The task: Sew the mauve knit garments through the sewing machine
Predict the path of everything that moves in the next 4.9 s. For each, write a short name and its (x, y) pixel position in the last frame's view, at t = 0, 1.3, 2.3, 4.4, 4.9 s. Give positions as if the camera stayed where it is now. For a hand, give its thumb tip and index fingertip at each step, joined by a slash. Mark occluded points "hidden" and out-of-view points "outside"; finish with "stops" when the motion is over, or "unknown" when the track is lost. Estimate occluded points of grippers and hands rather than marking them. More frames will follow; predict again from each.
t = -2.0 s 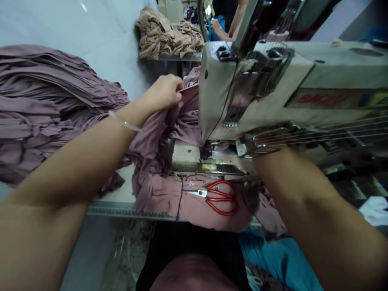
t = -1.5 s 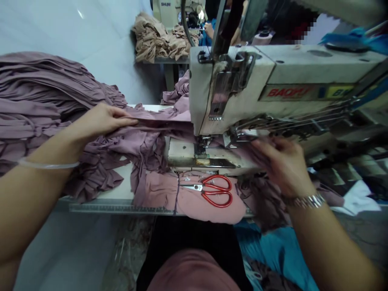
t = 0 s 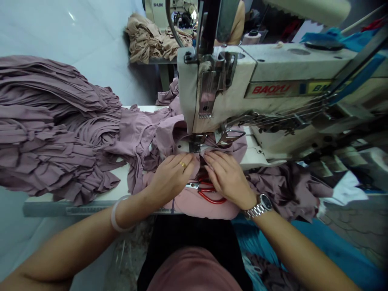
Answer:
mauve knit garment: hidden hidden hidden (176, 107) (180, 134)
left hand: (190, 168)/(198, 159) (189, 165)/(196, 155) (195, 162)/(195, 154) (181, 91)/(175, 100) (137, 139)/(137, 139)
right hand: (208, 169)/(202, 157) (201, 170)/(199, 156) (203, 161)/(198, 153) unknown

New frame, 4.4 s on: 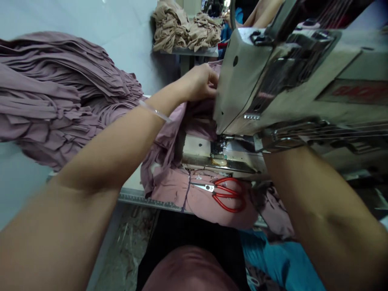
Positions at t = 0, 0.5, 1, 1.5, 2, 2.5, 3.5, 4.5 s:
mauve knit garment: (203, 101) (202, 131) (229, 143) (219, 155) (213, 159) (216, 156) (216, 151) (216, 146)
left hand: (213, 83)/(202, 93) (157, 131)/(155, 131) unknown

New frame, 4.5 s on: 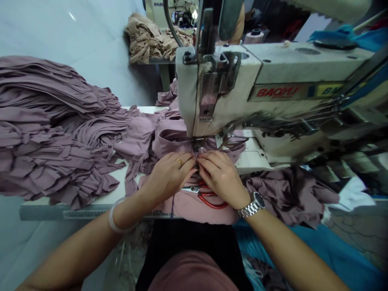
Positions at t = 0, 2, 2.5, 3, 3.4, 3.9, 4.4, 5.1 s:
mauve knit garment: (194, 149) (175, 128) hidden hidden hidden hidden hidden hidden
mauve knit garment: hidden (144, 120) (166, 95) (179, 129) (183, 136) (196, 156) stops
left hand: (195, 170)/(196, 161) (135, 100)/(135, 108) (132, 87)/(138, 85) (130, 125)/(128, 126) (138, 139)/(136, 143) (192, 179)/(193, 160) (186, 170)/(193, 162) (188, 171)/(194, 159)

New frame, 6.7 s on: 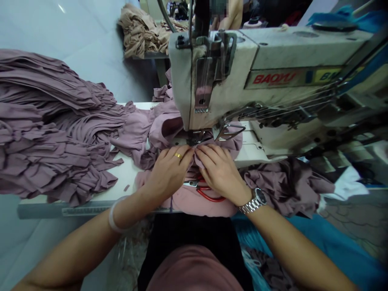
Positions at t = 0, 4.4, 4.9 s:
mauve knit garment: hidden (208, 140) (181, 135)
left hand: (186, 163)/(193, 150) (131, 134)/(129, 130) (153, 125)/(156, 129)
right hand: (200, 165)/(196, 151) (283, 156)/(279, 160) (235, 162)/(229, 158)

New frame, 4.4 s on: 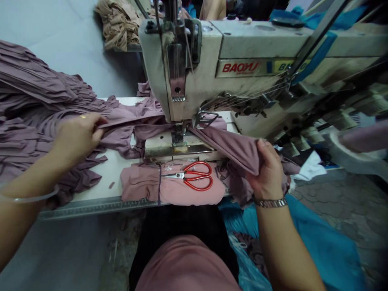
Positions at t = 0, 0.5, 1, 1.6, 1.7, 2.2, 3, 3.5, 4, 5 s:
mauve knit garment: (191, 132) (166, 126) (180, 147) (181, 145) (181, 145) (180, 142) (177, 138) (177, 136) (177, 134) (161, 123)
left hand: (113, 128)/(110, 124) (134, 116)/(138, 121) (167, 157)/(170, 154) (172, 158)/(178, 145) (173, 158)/(178, 146) (173, 158)/(179, 145) (173, 154)/(178, 143) (177, 155)/(180, 148) (178, 151)/(177, 144) (131, 121)/(128, 121)
right hand: (257, 143)/(255, 147) (215, 149)/(209, 146) (195, 160)/(189, 145) (194, 157)/(187, 146) (193, 158)/(185, 146) (184, 163)/(180, 148) (183, 154)/(179, 140) (184, 151)/(178, 145) (187, 149)/(179, 141) unknown

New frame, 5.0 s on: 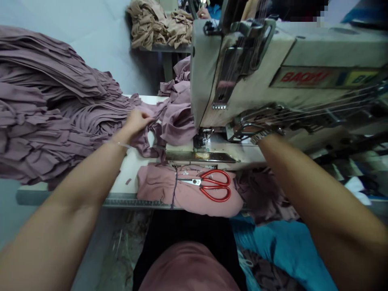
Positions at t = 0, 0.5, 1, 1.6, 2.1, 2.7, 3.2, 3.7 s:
mauve knit garment: (156, 121) (175, 93) (191, 128) (202, 151) (204, 149) (203, 148) stops
left hand: (152, 121)/(149, 120) (161, 75)/(159, 79) (127, 127)/(118, 128) (186, 161)/(198, 156) (190, 164)/(200, 154) stops

